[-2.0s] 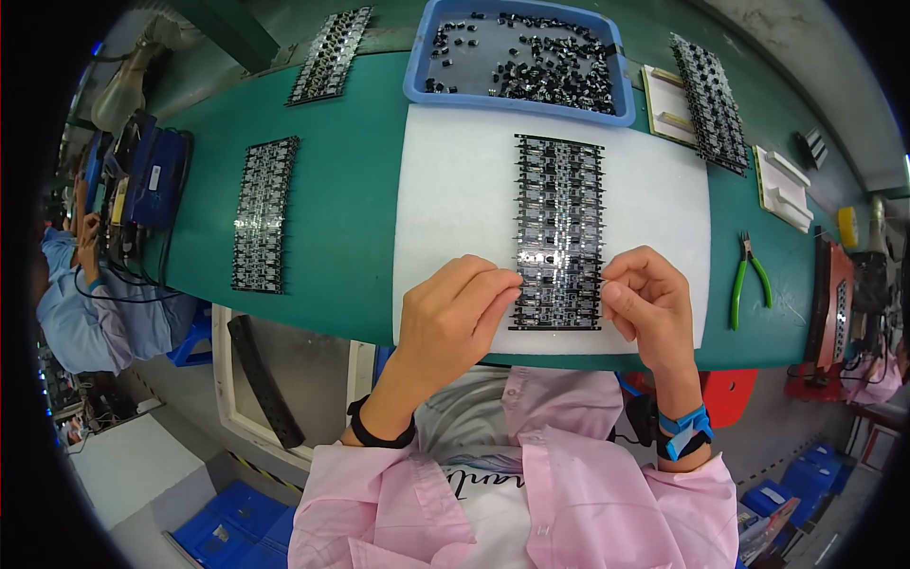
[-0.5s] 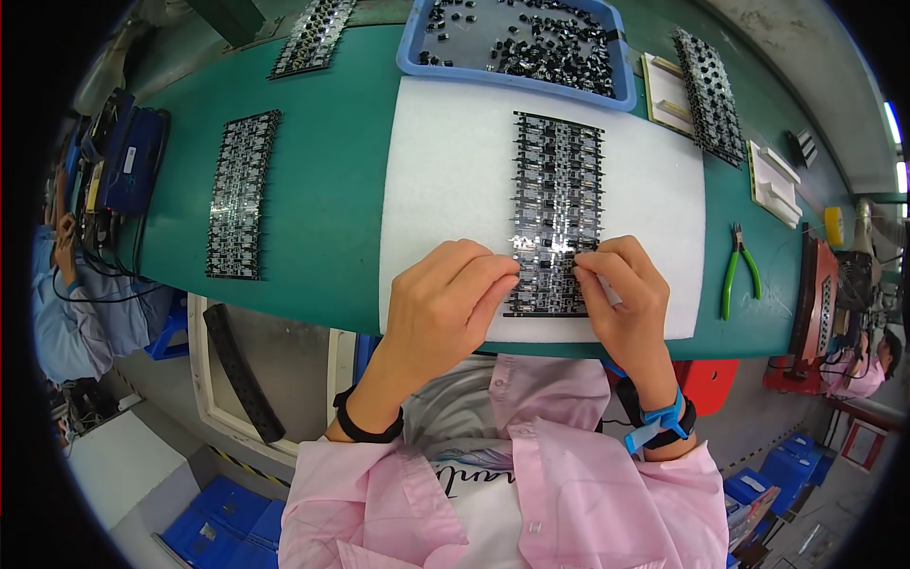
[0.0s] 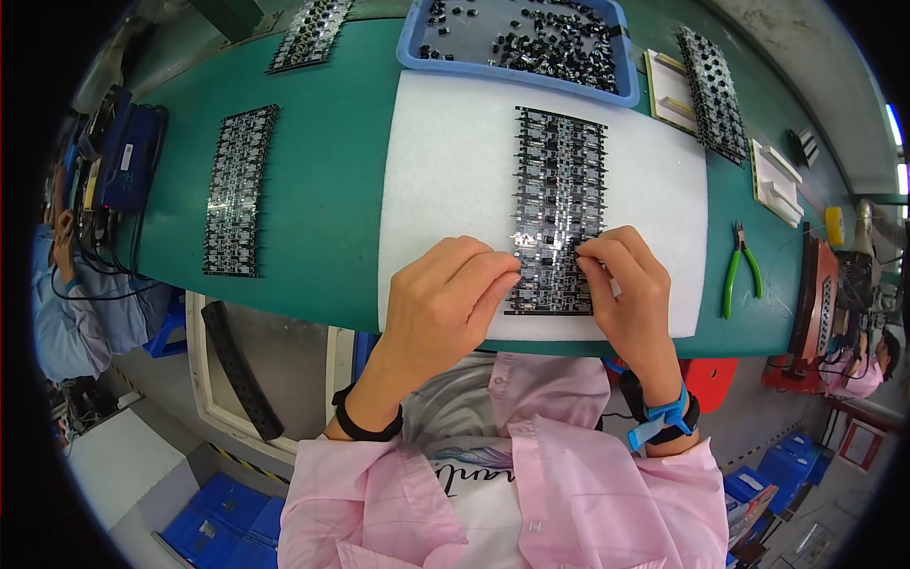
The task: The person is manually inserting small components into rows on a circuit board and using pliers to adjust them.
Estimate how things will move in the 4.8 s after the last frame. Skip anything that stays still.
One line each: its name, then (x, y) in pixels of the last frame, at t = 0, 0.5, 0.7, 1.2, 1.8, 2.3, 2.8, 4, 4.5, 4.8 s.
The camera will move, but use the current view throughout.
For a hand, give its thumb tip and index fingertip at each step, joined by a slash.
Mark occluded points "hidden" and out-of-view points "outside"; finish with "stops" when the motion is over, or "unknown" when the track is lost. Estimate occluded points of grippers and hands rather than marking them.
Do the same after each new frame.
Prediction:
right hand: (593, 258)/(589, 250) (589, 261)/(585, 253) (588, 261)/(583, 250) (603, 94)/(603, 71) (554, 35)/(558, 36) (688, 77)/(679, 91) (675, 294)/(662, 293) (645, 303)/(641, 296) stops

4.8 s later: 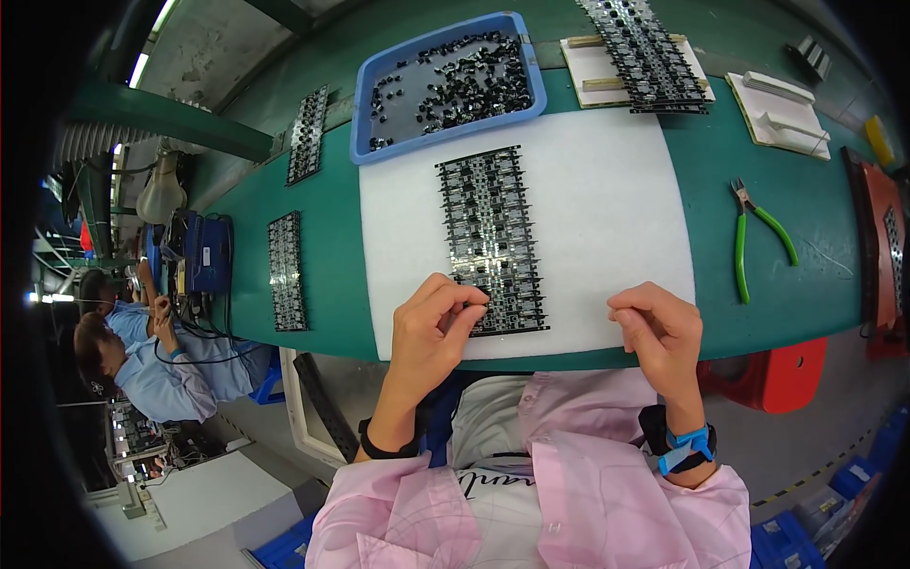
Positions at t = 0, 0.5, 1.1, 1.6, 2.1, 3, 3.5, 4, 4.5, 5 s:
small black component: hidden hidden (564, 304) (534, 295) (529, 297) (534, 296) (529, 295) hidden hidden hidden
left hand: (478, 310)/(482, 301) (478, 309)/(482, 298) (458, 306)/(461, 294) (466, 311)/(465, 301) unknown

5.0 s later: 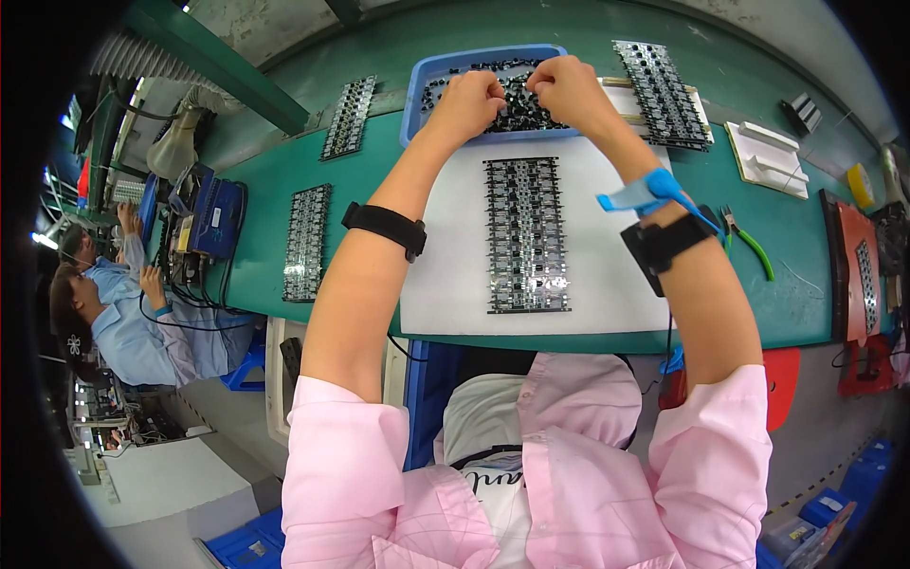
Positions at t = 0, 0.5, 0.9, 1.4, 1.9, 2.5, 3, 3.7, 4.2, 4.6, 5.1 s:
small black component: hidden (571, 305) (546, 300) (551, 299) (549, 302) (548, 301) (544, 304) hidden hidden hidden hidden
small black component: hidden hidden (487, 292) (480, 293) hidden hidden hidden (518, 309) (507, 309) (510, 307) hidden
left hand: (504, 101)/(501, 97) (476, 232)/(484, 224) (482, 300)/(490, 289) (476, 298)/(470, 291) (467, 286)/(468, 280) (463, 290)/(468, 288) (469, 291)/(472, 289) (507, 309)/(515, 298) (499, 313)/(503, 303) (502, 314)/(506, 302) (504, 319)/(485, 279)
right hand: (541, 86)/(533, 85) (583, 306)/(575, 295) (559, 304)/(549, 294) (569, 304)/(555, 295) (566, 307)/(552, 298) (563, 308)/(554, 299) (557, 308)/(552, 300) (556, 311)/(545, 298) (554, 318)/(543, 303) (554, 317)/(544, 302) (581, 309)/(579, 298)

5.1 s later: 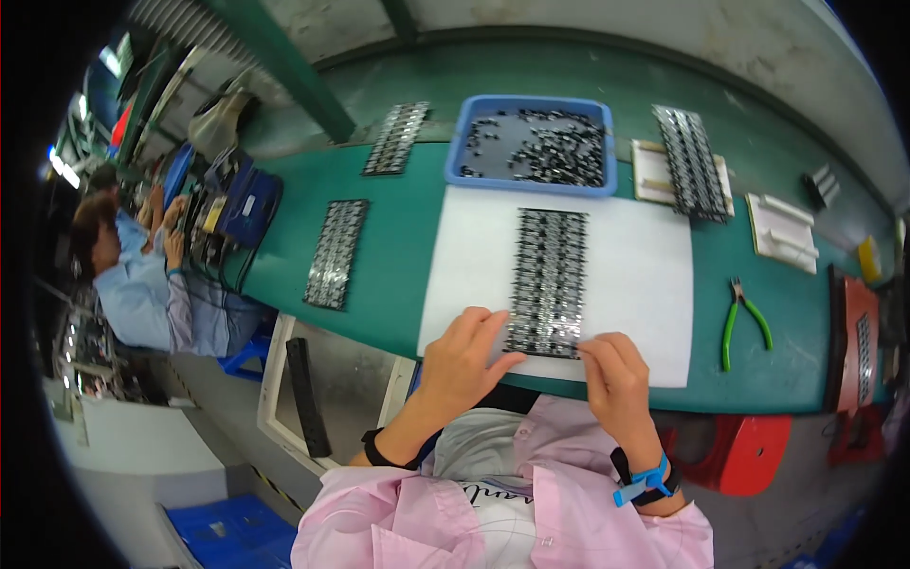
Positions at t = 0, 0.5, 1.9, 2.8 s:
black circuit board panel: (547, 282) (551, 274) (573, 269) (468, 145)
left hand: (518, 356)/(507, 316) (534, 350)/(516, 324) (555, 357)/(530, 323) (427, 205)/(420, 182)
right hand: (591, 357)/(591, 346) (617, 344)/(616, 338) (643, 336)/(632, 334) (509, 348)/(512, 336)

